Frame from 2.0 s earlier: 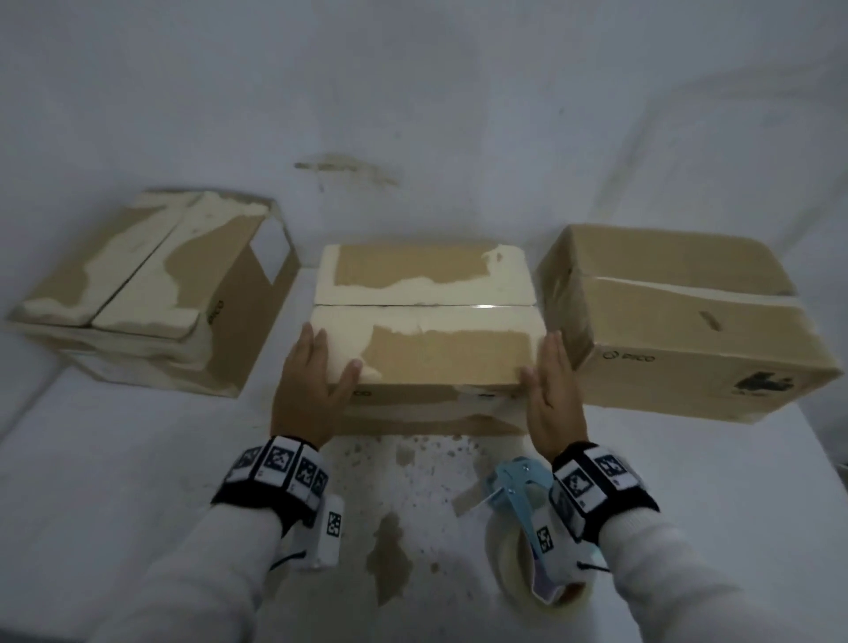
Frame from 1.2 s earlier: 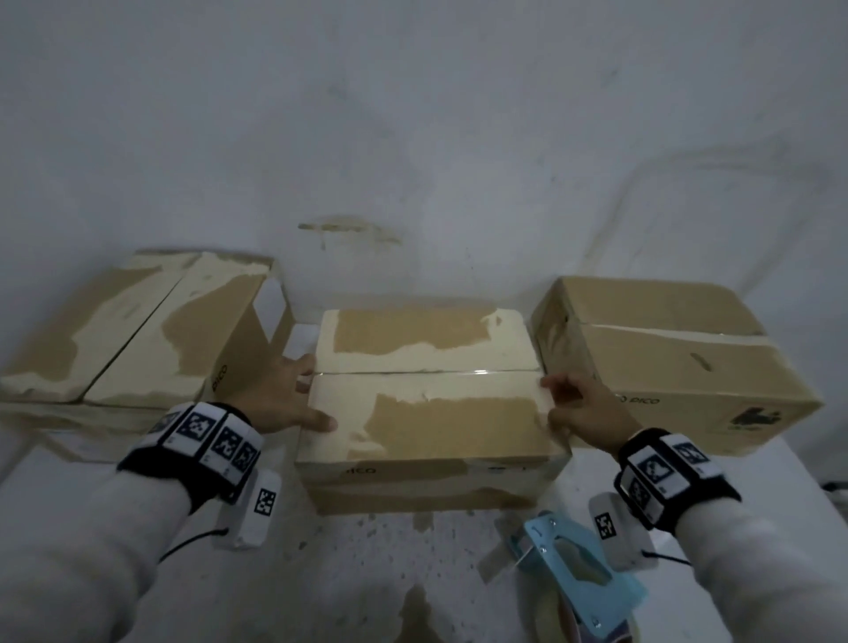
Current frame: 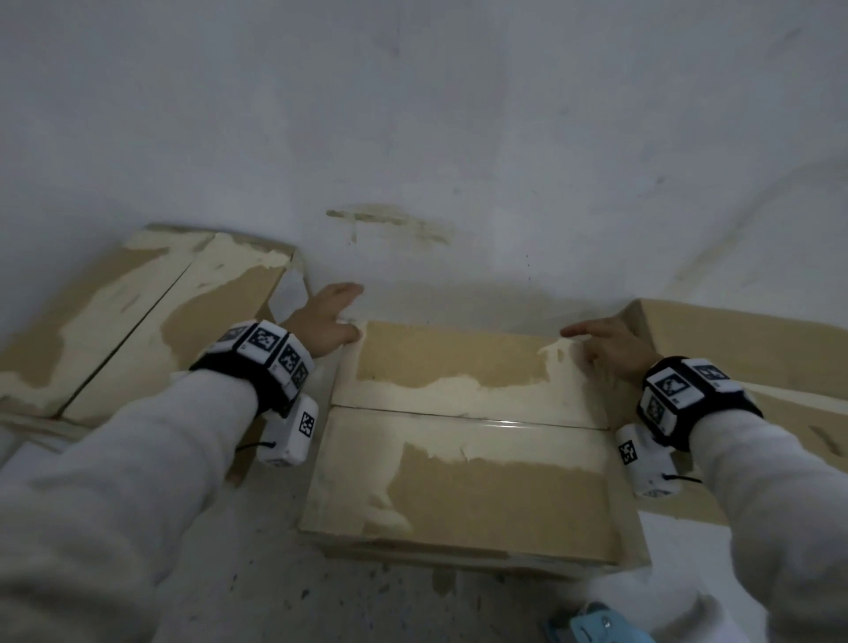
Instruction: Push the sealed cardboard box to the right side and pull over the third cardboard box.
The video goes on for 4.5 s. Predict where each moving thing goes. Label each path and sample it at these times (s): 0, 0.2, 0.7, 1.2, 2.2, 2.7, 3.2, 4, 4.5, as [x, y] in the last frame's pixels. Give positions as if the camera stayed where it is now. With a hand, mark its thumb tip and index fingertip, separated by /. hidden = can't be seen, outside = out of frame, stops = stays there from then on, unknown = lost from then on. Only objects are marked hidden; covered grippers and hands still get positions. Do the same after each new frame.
left hand: [358, 330]/[356, 289] [358, 329]/[362, 317] [369, 353]/[363, 339] [369, 370]/[340, 335] [363, 389]/[359, 361] [344, 475]/[322, 413] [306, 469]/[315, 455] [306, 456]/[322, 456] [323, 454]/[323, 445]
right hand: [592, 352]/[567, 338] [594, 354]/[568, 345] [587, 357]/[586, 369] [559, 388]/[566, 395] [592, 434]/[578, 411] [602, 497]/[594, 463] [624, 536]/[613, 503] [624, 523]/[621, 526] [629, 496]/[618, 539]

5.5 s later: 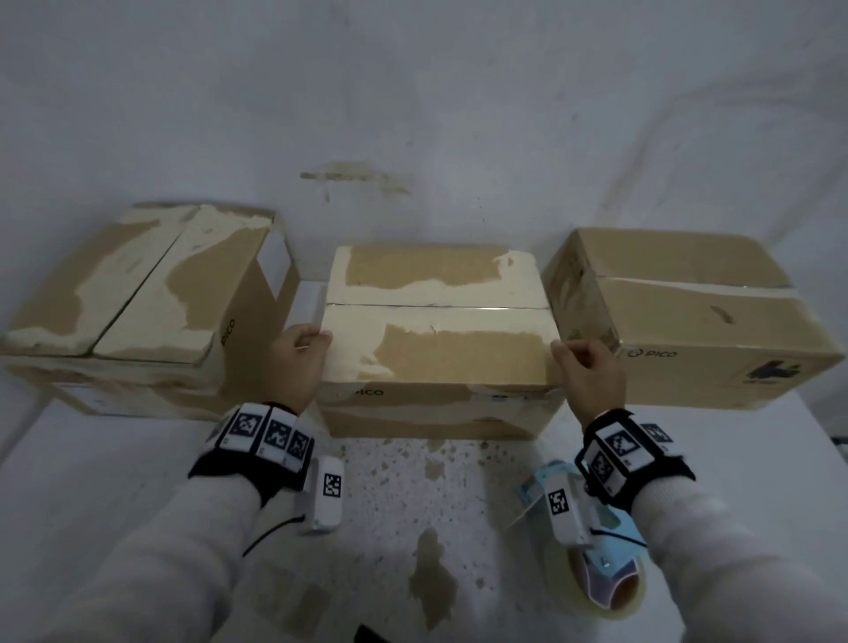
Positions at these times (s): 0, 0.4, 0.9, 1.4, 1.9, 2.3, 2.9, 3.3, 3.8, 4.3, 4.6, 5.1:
taped cardboard box with torn pale patches: [437, 342] [437, 342] [437, 342] [437, 342] [437, 340] [434, 339] [484, 307] [484, 307] [494, 307] [498, 301] stops
worn cardboard box with white labels: [156, 310] [156, 310] [156, 310] [156, 310] [156, 310] [156, 310] [156, 310] [156, 310] [156, 310] [156, 310] [152, 307] [190, 330]
left hand: [331, 331]/[326, 329] [346, 324]/[339, 297] [438, 337]/[417, 298] [376, 330]/[346, 294] [370, 332]/[333, 292] [402, 376]/[364, 306] [457, 346]/[426, 270] [460, 347]/[429, 272] [417, 342]/[405, 298] [187, 372]/[168, 294] [147, 380]/[150, 307] [240, 399]/[239, 330]
right hand: [559, 347]/[558, 349] [548, 330]/[548, 306] [417, 339]/[418, 303] [488, 330]/[513, 296] [493, 329]/[526, 298] [470, 342]/[493, 314] [507, 358]/[523, 285] [508, 356]/[526, 287] [464, 357]/[465, 310] [216, 376]/[216, 319] [184, 387]/[189, 327] [296, 383]/[270, 339]

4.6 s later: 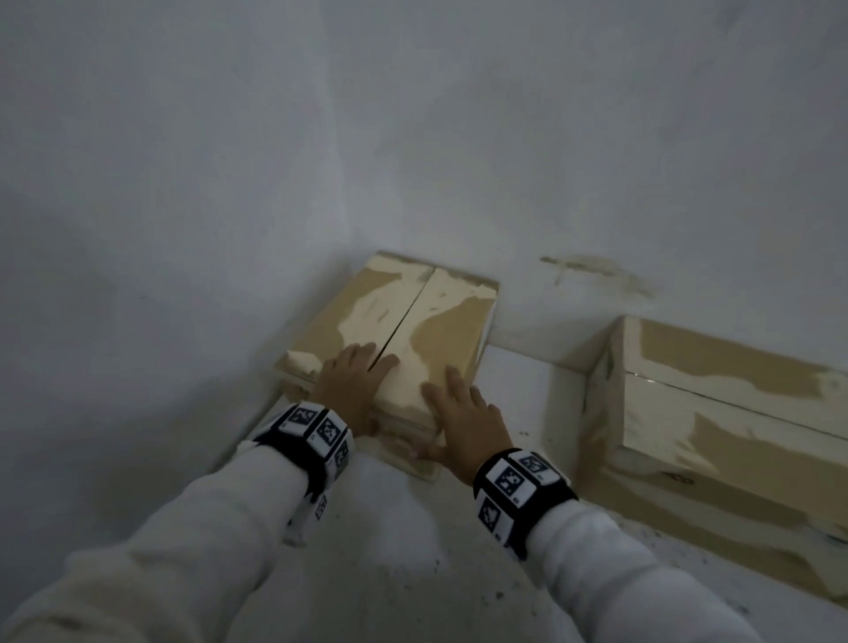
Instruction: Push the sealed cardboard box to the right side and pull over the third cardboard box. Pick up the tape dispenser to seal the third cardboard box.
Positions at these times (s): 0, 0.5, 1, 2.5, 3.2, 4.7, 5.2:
worn cardboard box with white labels: [391, 355] [428, 390] [475, 485] [516, 537] [529, 565] [529, 565] [528, 573]
light blue tape dispenser with clear tape roll: outside outside outside outside [728, 445] [519, 418] [519, 416]
left hand: [379, 427]/[395, 359] [476, 486]/[471, 405] [594, 638]/[559, 519] [650, 605]/[612, 569] [549, 403]/[576, 496] [449, 405]/[450, 400] [443, 409]/[452, 406]
right hand: [416, 449]/[426, 388] [519, 480]/[500, 424] [649, 615]/[610, 544] outside outside/[702, 540] [512, 484]/[556, 540] [509, 487]/[517, 491]

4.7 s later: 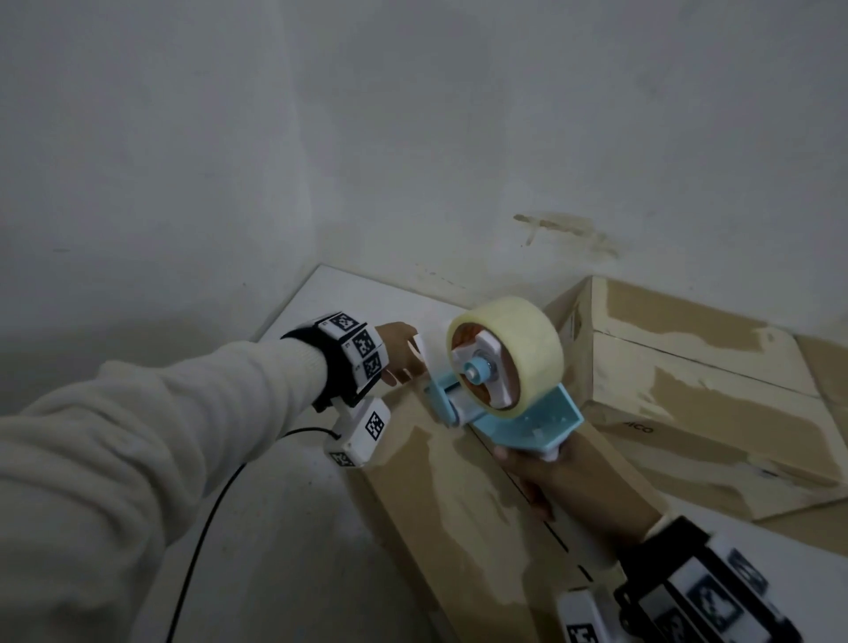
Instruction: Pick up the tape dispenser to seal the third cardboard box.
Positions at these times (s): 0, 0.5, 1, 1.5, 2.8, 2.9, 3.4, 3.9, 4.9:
worn cardboard box with white labels: [497, 517] [501, 523] [495, 537] [495, 509] [418, 404] [419, 404] [425, 409] [439, 405] [438, 402]
light blue tape dispenser with clear tape roll: [501, 378] [501, 378] [494, 389] [612, 511] [576, 468] [574, 464] [596, 489] [601, 519] [660, 485]
left hand: [425, 368]/[426, 362] [420, 371]/[428, 368] [414, 380]/[418, 375] [424, 376]/[426, 376] [508, 498]/[465, 390] [507, 498]/[494, 398] [496, 484]/[498, 424] [516, 469]/[502, 410] [532, 467]/[487, 401]
right hand: [498, 443]/[541, 493] [494, 447]/[500, 449] [492, 460]/[487, 442] [604, 618]/[606, 612] [577, 557]/[577, 544] [575, 555]/[575, 540] [612, 595]/[613, 576] [606, 621]/[614, 607] [632, 562]/[667, 581]

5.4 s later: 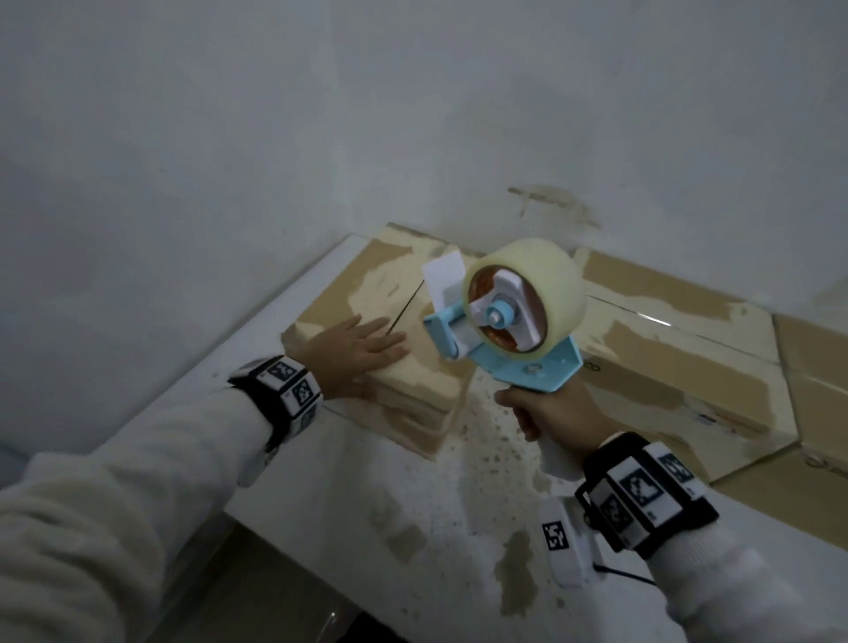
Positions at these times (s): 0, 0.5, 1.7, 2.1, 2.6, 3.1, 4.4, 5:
light blue tape dispenser with clear tape roll: [510, 318] [432, 278] [404, 318] [389, 329] [388, 330] [380, 327] [494, 399] [512, 428]
left hand: [377, 392]/[407, 342] [344, 258]/[386, 316] [266, 281]/[274, 293] [267, 302]/[274, 317] [280, 328]/[270, 347] [330, 342]/[314, 292] [413, 393]/[398, 326] [431, 402]/[401, 326]
right hand: [499, 394]/[519, 407] [425, 356]/[438, 356] [405, 381]/[409, 379] [392, 385]/[390, 380] [389, 387]/[388, 381] [391, 386]/[390, 383] [502, 464]/[512, 459] [526, 491]/[525, 475]

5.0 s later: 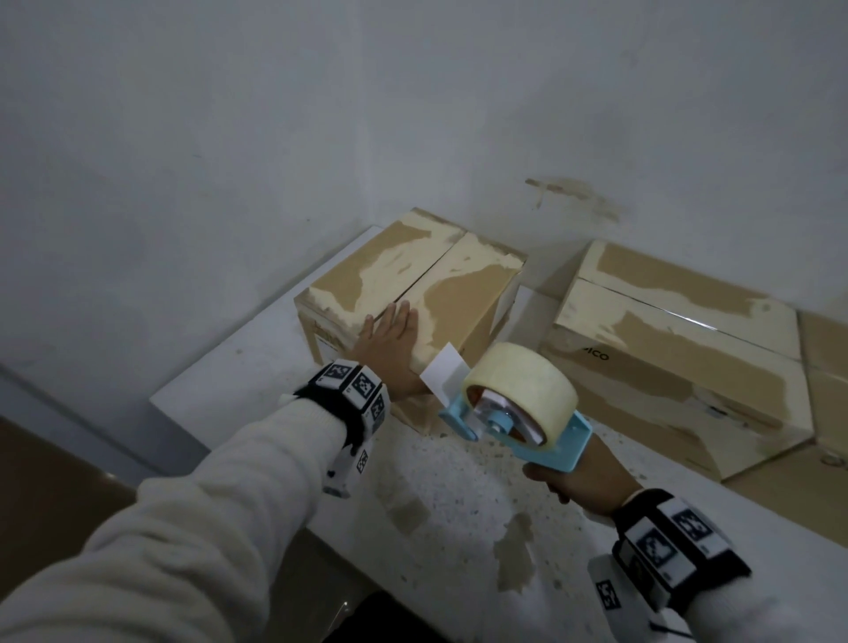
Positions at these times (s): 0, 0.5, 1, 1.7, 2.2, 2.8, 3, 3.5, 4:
worn cardboard box with white labels: [411, 308] [407, 307] [409, 309] [404, 315] [384, 317] stops
light blue tape dispenser with clear tape roll: [514, 408] [503, 406] [500, 402] [538, 370] [536, 303] [562, 272] [568, 259] [574, 269] [553, 273]
left hand: [438, 382]/[412, 309] [433, 386]/[415, 332] [428, 386]/[412, 340] [402, 384]/[393, 353] [420, 354]/[426, 302] [464, 302]/[450, 323] [475, 208]/[499, 286] [503, 223]/[510, 276] [490, 258]/[492, 259]
right hand: [525, 469]/[524, 453] [514, 465]/[515, 450] [510, 464]/[516, 460] [531, 437]/[549, 444] [512, 372]/[524, 384] [527, 341]/[539, 358] [526, 328]/[537, 343] [523, 322]/[531, 329] [504, 321]/[510, 337]

